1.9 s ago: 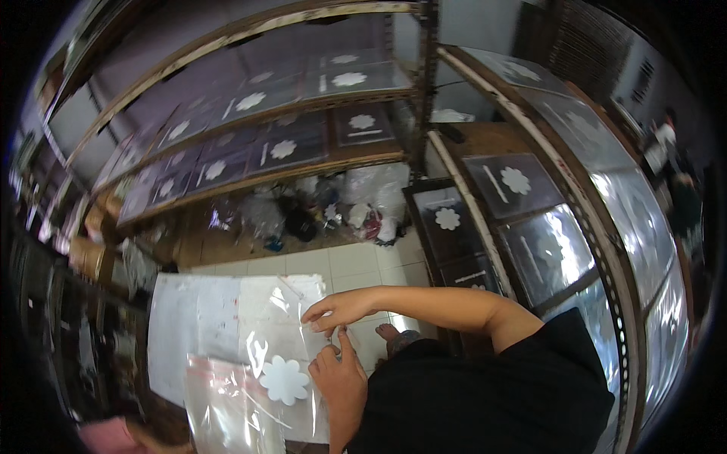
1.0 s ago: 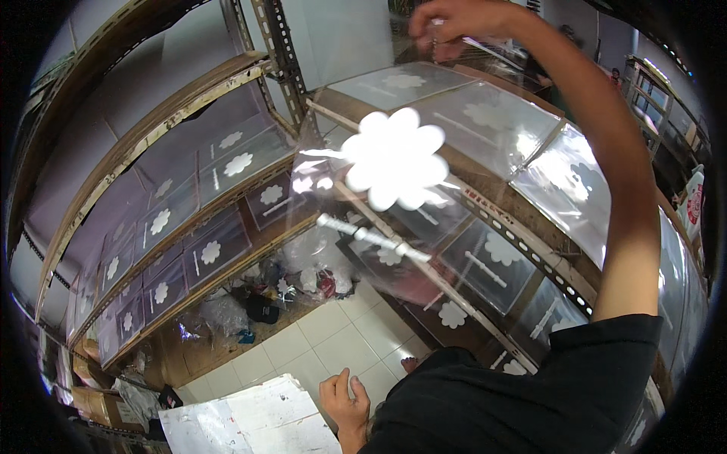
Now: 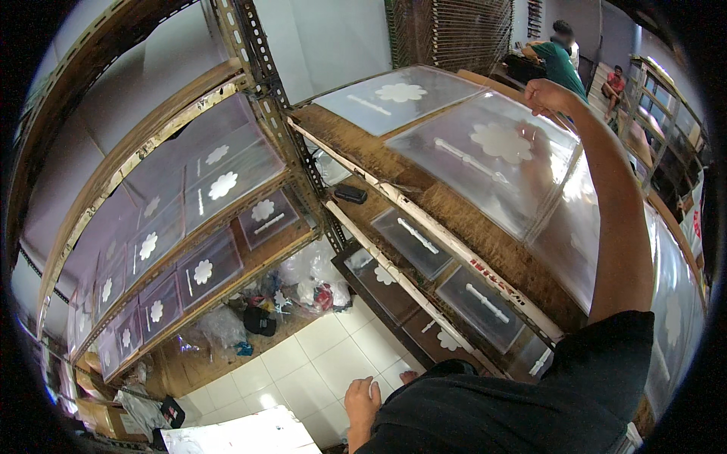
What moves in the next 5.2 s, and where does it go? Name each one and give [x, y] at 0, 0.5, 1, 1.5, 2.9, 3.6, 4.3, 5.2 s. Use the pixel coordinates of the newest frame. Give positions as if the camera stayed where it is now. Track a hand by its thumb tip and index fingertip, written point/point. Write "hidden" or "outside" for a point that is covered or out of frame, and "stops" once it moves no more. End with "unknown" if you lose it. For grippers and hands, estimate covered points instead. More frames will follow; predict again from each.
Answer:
clear plastic bag with white flower print: hidden hidden hidden hidden hidden outside outside [587, 234]
left hand: [375, 384]/[372, 379] [375, 383]/[373, 379] [377, 385]/[374, 380] [378, 388]/[375, 382] outside outside outside [401, 452]/[396, 446]
right hand: [536, 106]/[529, 100] [531, 105]/[526, 103] [531, 109]/[527, 106] [534, 91]/[533, 91] [337, 417]/[339, 416] [398, 452]/[392, 446] outside [632, 166]/[625, 162]

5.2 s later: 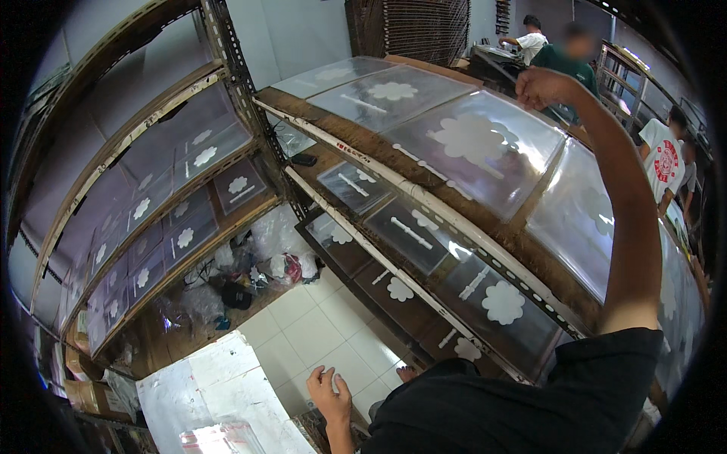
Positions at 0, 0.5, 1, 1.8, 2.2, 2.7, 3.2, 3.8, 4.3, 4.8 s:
clear plastic bag with white flower print: [466, 142] [483, 142] [480, 143] [485, 141] stops
left hand: [338, 378]/[332, 370] [363, 378]/[360, 372] [363, 375]/[360, 369] [363, 377]/[361, 372] [366, 380]/[364, 375] [372, 389]/[369, 383] [368, 418]/[361, 413] outside outside outside
right hand: [526, 96]/[520, 95] [531, 105]/[523, 104] [526, 108]/[522, 106] [530, 105]/[525, 104] [541, 123]/[537, 123] [541, 108]/[538, 107] [349, 159]/[324, 158] [328, 392]/[322, 392] [444, 390]/[446, 391] [423, 387]/[424, 387]

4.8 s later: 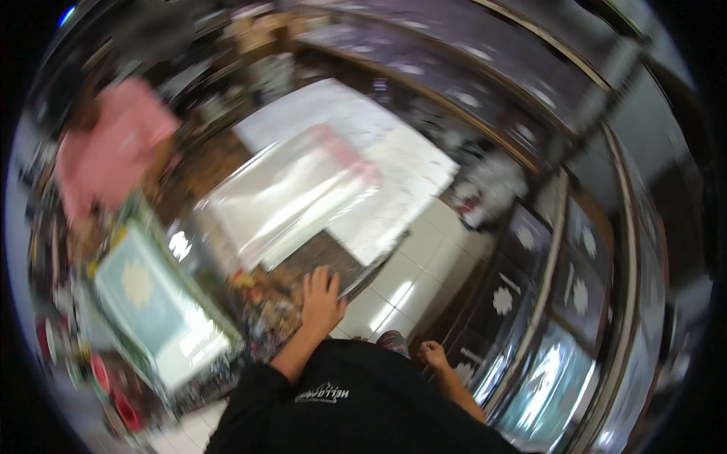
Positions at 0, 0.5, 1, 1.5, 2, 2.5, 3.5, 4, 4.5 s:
clear plastic bag with white flower print: hidden [184, 267] [184, 267] [271, 204] [322, 224] [386, 271] [628, 392] [615, 401] [617, 397]
left hand: [343, 298]/[336, 275] [346, 298]/[336, 276] [343, 294]/[331, 274] [325, 212]/[314, 174] [370, 242]/[372, 222] [420, 296]/[431, 273] [436, 308]/[447, 292] [389, 340]/[392, 332] [368, 339]/[366, 331]
right hand: [421, 344]/[420, 345] [423, 349]/[422, 348] [426, 340]/[425, 339] [425, 348]/[424, 346] [435, 307]/[431, 298] [434, 238]/[428, 235] unknown

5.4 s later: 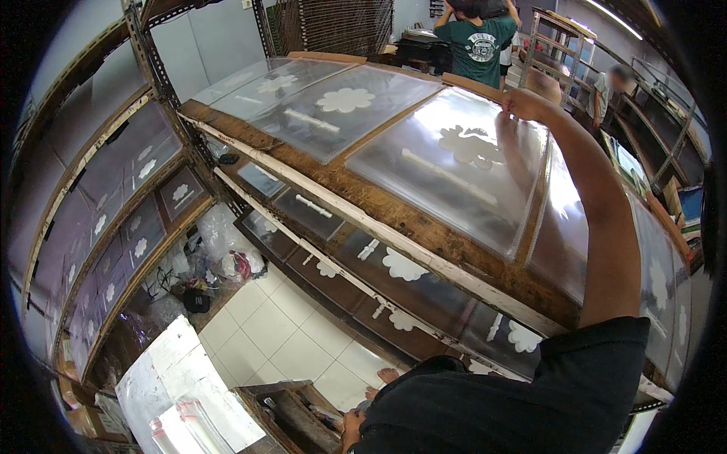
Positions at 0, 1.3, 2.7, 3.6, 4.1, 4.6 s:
left hand: [363, 412]/[358, 412] [332, 442]/[318, 440] [318, 442]/[291, 441] [316, 440]/[288, 442] outside [224, 446]/[205, 445]
right hand: [509, 112]/[507, 112] [212, 426]/[203, 423] [415, 375]/[415, 373] [396, 361]/[394, 361] stops

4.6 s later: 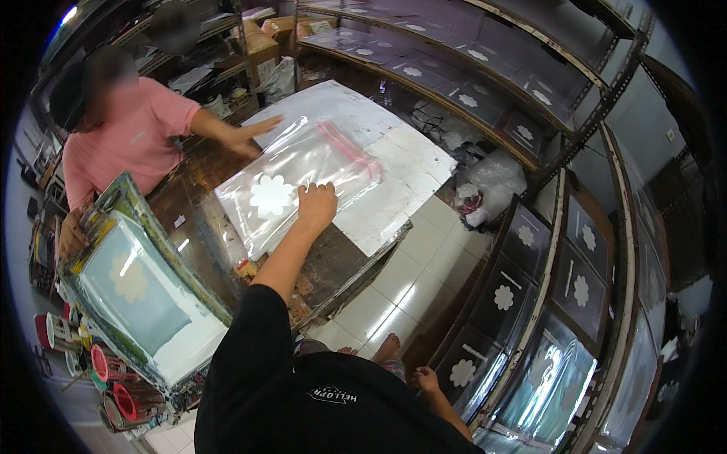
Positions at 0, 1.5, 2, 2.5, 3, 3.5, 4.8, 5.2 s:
clear plastic bag with white flower print: [279, 193] hidden hidden outside hidden outside hidden hidden
left hand: [334, 205]/[329, 183] [445, 338]/[459, 321] [372, 362]/[374, 355] [336, 353]/[333, 347] [349, 363]/[346, 358] [340, 358]/[337, 352] [352, 359]/[350, 353] [398, 352]/[401, 342]

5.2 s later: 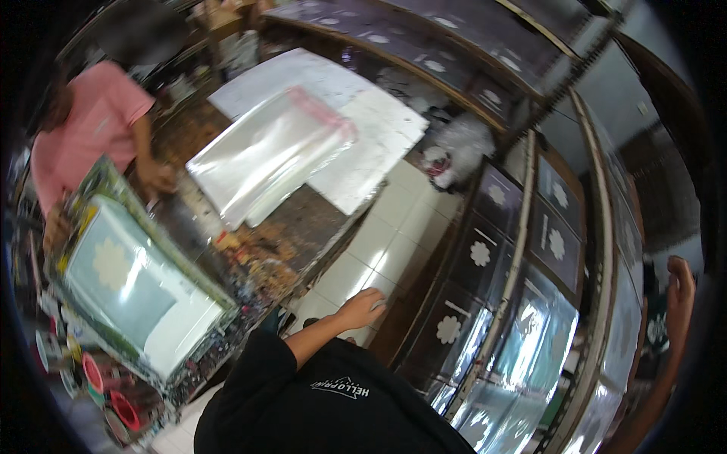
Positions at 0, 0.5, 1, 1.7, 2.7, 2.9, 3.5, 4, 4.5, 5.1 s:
clear plastic bag with white flower print: hidden hidden [168, 207] [287, 215] hidden hidden outside stops
left hand: [382, 308]/[383, 298] [333, 258]/[329, 242] [273, 212]/[252, 173] [342, 248]/[353, 226] [377, 438]/[393, 419] [389, 399]/[400, 390] [313, 379]/[310, 374] stops
right hand: [673, 281]/[673, 267] [389, 194]/[380, 184] [394, 304]/[391, 302] [380, 229]/[366, 213] unknown

